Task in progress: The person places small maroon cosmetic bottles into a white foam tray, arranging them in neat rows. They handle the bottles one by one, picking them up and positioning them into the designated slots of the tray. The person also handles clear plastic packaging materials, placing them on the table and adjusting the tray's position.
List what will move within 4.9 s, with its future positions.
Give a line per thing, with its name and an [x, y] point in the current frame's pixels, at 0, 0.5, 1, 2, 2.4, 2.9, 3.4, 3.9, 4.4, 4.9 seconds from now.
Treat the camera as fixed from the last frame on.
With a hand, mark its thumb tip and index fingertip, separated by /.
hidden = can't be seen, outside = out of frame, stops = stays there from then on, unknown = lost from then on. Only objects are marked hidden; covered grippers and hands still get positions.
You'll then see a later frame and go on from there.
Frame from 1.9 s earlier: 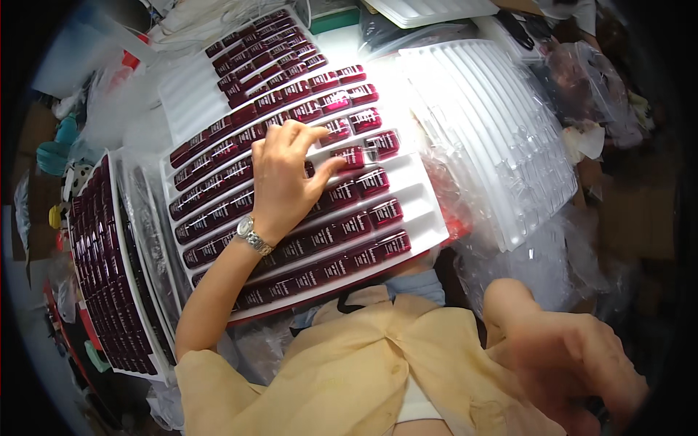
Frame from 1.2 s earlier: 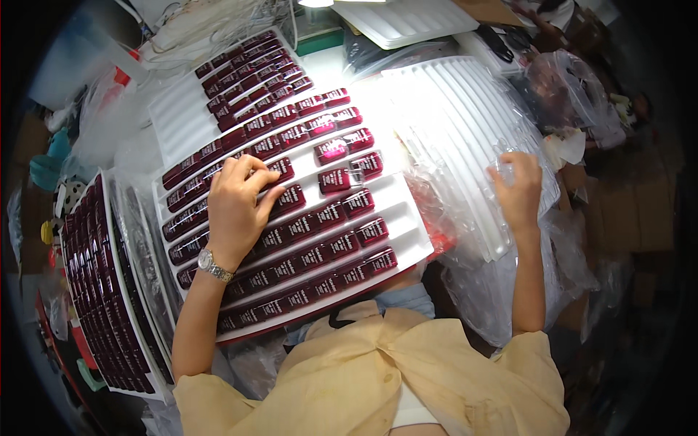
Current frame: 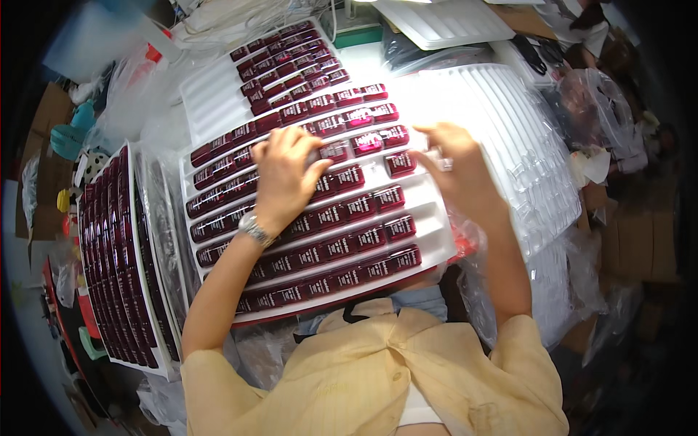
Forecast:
maroon cosmetic bottle: [348, 178] [371, 170] stops
maroon cosmetic bottle: [321, 187] [333, 193] [346, 199] [343, 180] stops
maroon cosmetic bottle: hidden hidden hidden [284, 167] [309, 147] [297, 159] [305, 161] stops
maroon cosmetic bottle: hidden hidden hidden [293, 196] [293, 196] [293, 196] [292, 198] [321, 183] [297, 184] [314, 189]
clear plastic cap: hidden hidden hidden hidden hidden hidden [354, 146] [326, 166] hidden hidden
left hand: [323, 164]/[316, 147] [362, 187]/[355, 161] [345, 213]/[344, 183] [290, 172]/[283, 153] [323, 153]/[305, 138] [310, 161]/[299, 144] [301, 204]/[292, 185] [333, 196]/[315, 170] [309, 196]/[300, 175] [285, 223]/[275, 196]
right hand: [416, 157]/[415, 132] [520, 173]/[524, 161] [373, 181]/[367, 186] [535, 154]/[539, 158] [348, 103]/[338, 101] [369, 105]/[359, 105] [357, 152]/[344, 129] [321, 146]/[330, 138] [403, 127]/[384, 129] [322, 172]/[330, 168]

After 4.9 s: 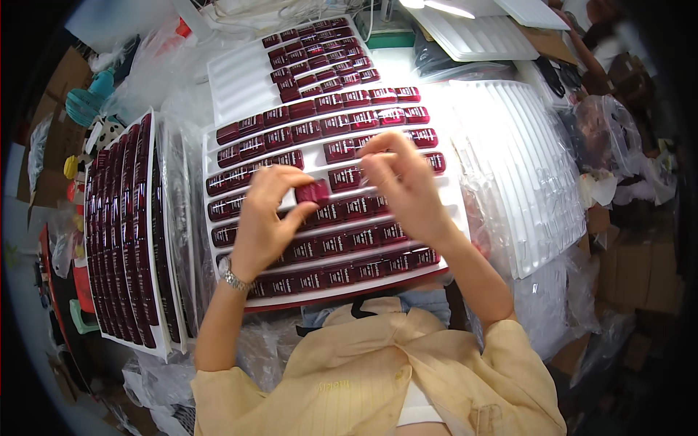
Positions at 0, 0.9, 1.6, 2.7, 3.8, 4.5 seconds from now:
maroon cosmetic bottle: [288, 160] [288, 160] [321, 133] [306, 158] stops
maroon cosmetic bottle: hidden hidden hidden [275, 191] [301, 159] [286, 189]
maroon cosmetic bottle: hidden hidden hidden [267, 166] hidden [248, 178]
left hand: [313, 208]/[307, 180] [294, 167]/[288, 147] [327, 150]/[318, 127] [276, 202]/[269, 180] [297, 172]/[293, 151] [251, 180]/[246, 165]
right hand: [363, 160]/[369, 158] [550, 184]/[559, 179] [320, 141]/[316, 100] [505, 162]/[518, 140] [346, 138]/[331, 127] [334, 143]/[330, 147]

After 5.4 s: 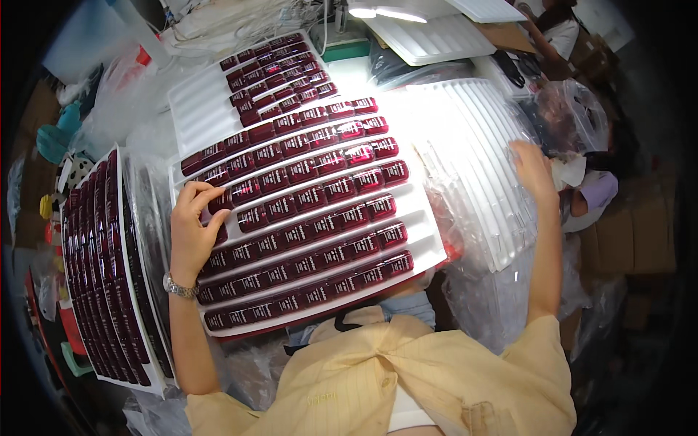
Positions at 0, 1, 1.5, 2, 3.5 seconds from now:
maroon cosmetic bottle: hidden [288, 243] [189, 208] hidden hidden
white grooved tray of clear caps: [480, 169] [480, 169] [480, 169] [453, 167] [442, 159]
left hand: [219, 214]/[216, 192] [302, 252]/[282, 227] [192, 214]/[189, 197] [460, 194]/[441, 172] [301, 207]/[305, 193]
right hand: [514, 158]/[515, 141] [301, 239]/[299, 221] [459, 213]/[448, 199] [553, 200]/[544, 202] [526, 145]/[525, 143]

